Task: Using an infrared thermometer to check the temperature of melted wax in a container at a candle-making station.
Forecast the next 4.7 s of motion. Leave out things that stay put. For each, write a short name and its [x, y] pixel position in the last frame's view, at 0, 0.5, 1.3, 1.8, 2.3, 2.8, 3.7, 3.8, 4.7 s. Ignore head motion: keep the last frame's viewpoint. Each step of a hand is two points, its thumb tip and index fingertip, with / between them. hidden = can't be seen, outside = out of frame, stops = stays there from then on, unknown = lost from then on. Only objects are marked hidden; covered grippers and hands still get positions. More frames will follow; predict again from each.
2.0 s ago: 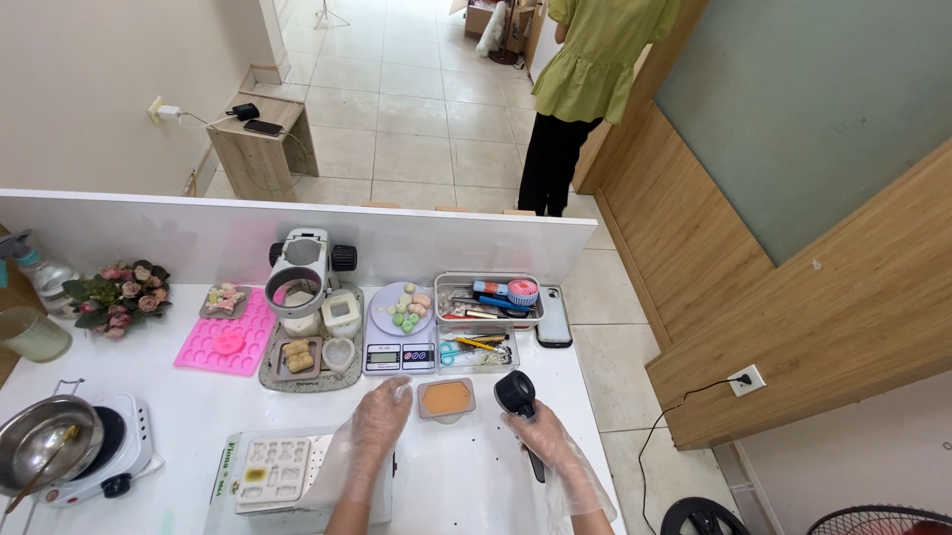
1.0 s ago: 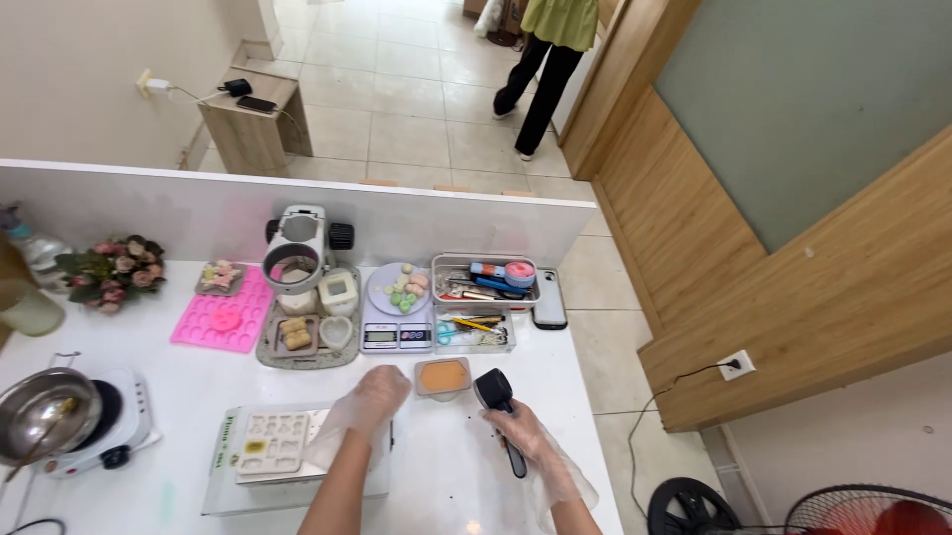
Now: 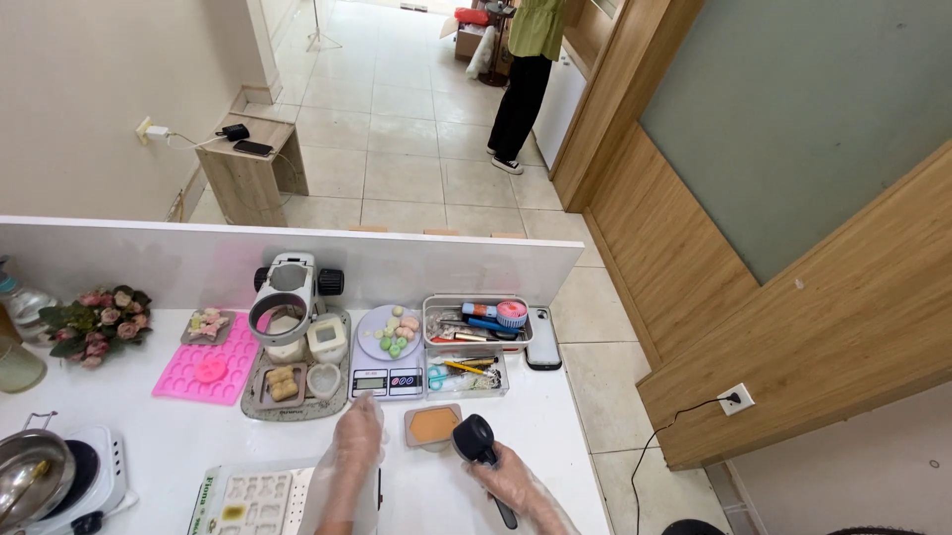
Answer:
black handheld infrared thermometer: [479, 449] [489, 437] [478, 423] [455, 430] [481, 425] [441, 425] [465, 418] [488, 415] [494, 428]
left hand: [376, 400]/[371, 393] [424, 424]/[373, 401] [394, 442]/[397, 419] [400, 444]/[409, 423] [402, 453]/[410, 423] [407, 449]/[410, 424] [404, 448]/[411, 422] [403, 448]/[409, 421] [395, 443]/[403, 417]
right hand: [468, 467]/[478, 450] [480, 451]/[487, 439] [462, 436]/[475, 436] [442, 442]/[458, 432] [467, 438]/[481, 435] [437, 441]/[451, 433] [456, 434]/[471, 421] [475, 430]/[491, 420] [473, 443]/[492, 437]

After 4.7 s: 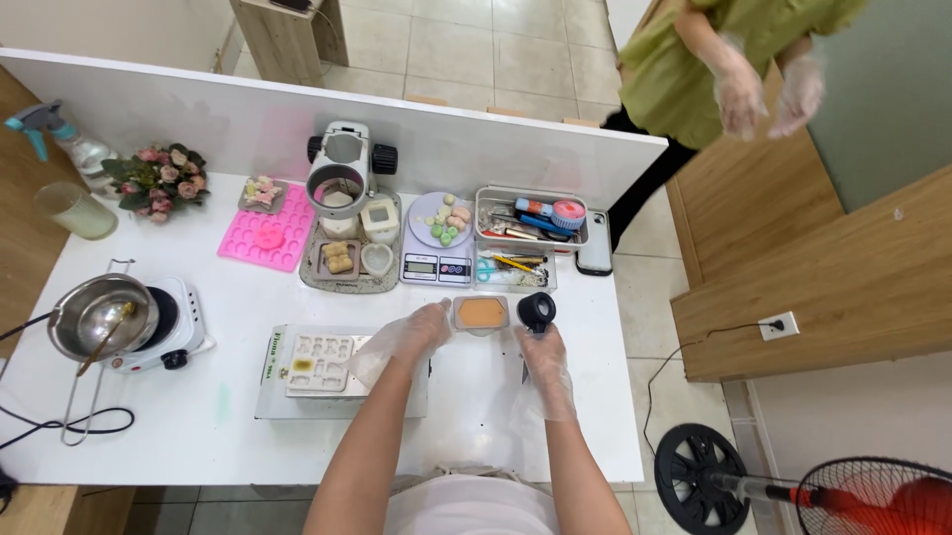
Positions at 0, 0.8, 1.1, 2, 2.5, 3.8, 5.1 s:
black handheld infrared thermometer: [535, 317] [524, 311] [517, 309] [519, 312] [531, 323] [542, 311] [566, 336]
left hand: [439, 320]/[446, 298] [436, 316]/[443, 301] [437, 315]/[445, 300] [432, 317]/[442, 298] [435, 312]/[441, 296] [445, 323]/[447, 302] [459, 311]/[453, 290]
right hand: [515, 328]/[532, 325] [504, 318]/[520, 317] [497, 318]/[512, 315] [499, 320]/[518, 317] [521, 330]/[527, 334] [531, 314]/[545, 316] [549, 344]/[562, 340]

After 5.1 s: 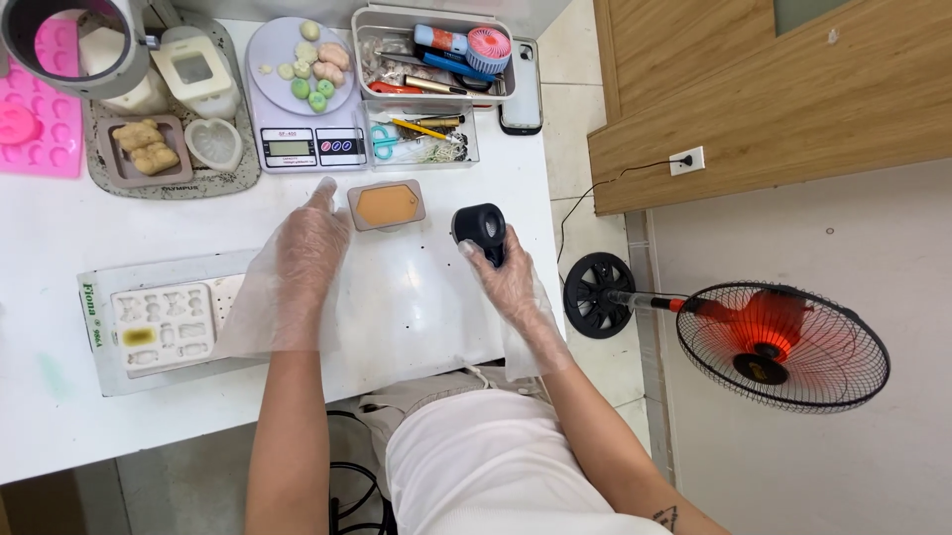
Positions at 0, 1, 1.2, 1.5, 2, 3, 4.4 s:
black handheld infrared thermometer: [482, 233] [488, 215] [480, 211] [488, 206] [502, 215] [487, 216] [464, 229]
left hand: [341, 212]/[328, 182] [366, 291]/[322, 269] [353, 283]/[328, 276] [353, 263]/[350, 254] [368, 237]/[364, 231] unknown
right hand: [460, 248]/[478, 237] [479, 213]/[473, 219] [477, 211]/[472, 223] [485, 202]/[480, 218] [497, 206]/[494, 225] [483, 213]/[479, 226] [458, 224]/[458, 239]

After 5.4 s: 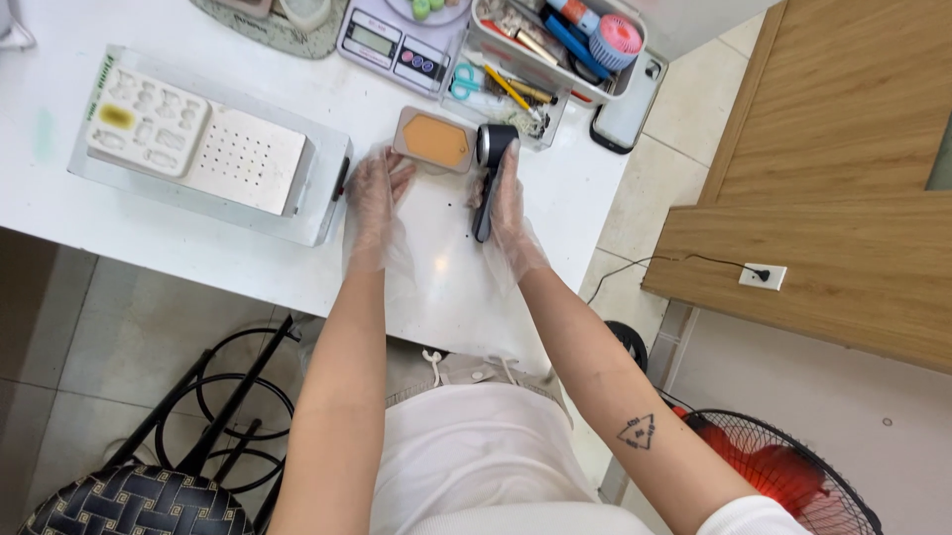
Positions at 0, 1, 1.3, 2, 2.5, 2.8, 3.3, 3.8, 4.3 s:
left hand: [378, 155]/[392, 150] [373, 141]/[389, 152] [377, 141]/[387, 149] [384, 142]/[388, 149] [386, 143]/[391, 146] [386, 144]/[387, 147] [384, 142]/[386, 150] [382, 134]/[390, 147] [387, 134]/[391, 148]

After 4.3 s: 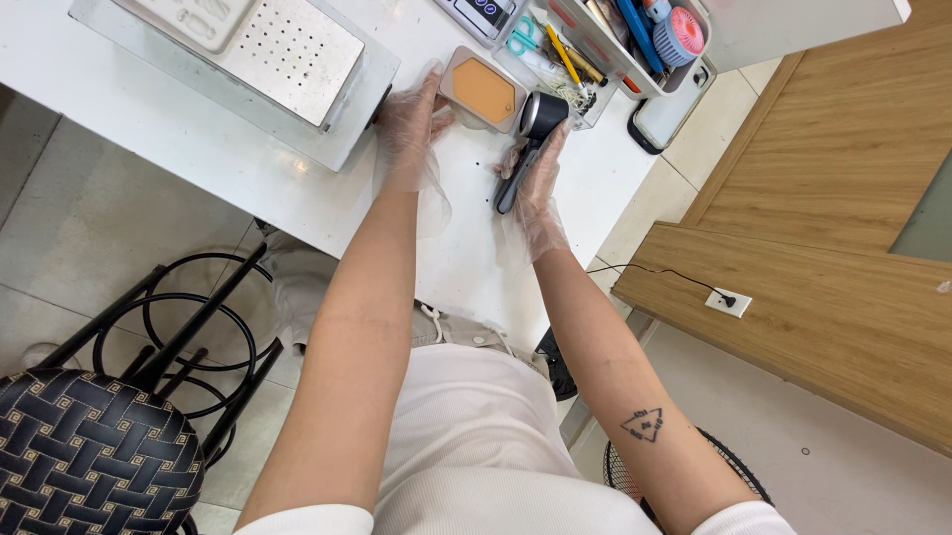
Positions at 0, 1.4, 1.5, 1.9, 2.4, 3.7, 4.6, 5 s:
left hand: [439, 69]/[435, 86] [436, 88]/[437, 96] [437, 88]/[437, 93] [434, 92]/[435, 98] [402, 73]/[428, 95] [399, 76]/[419, 84] [406, 76]/[426, 87] [407, 78]/[427, 88]

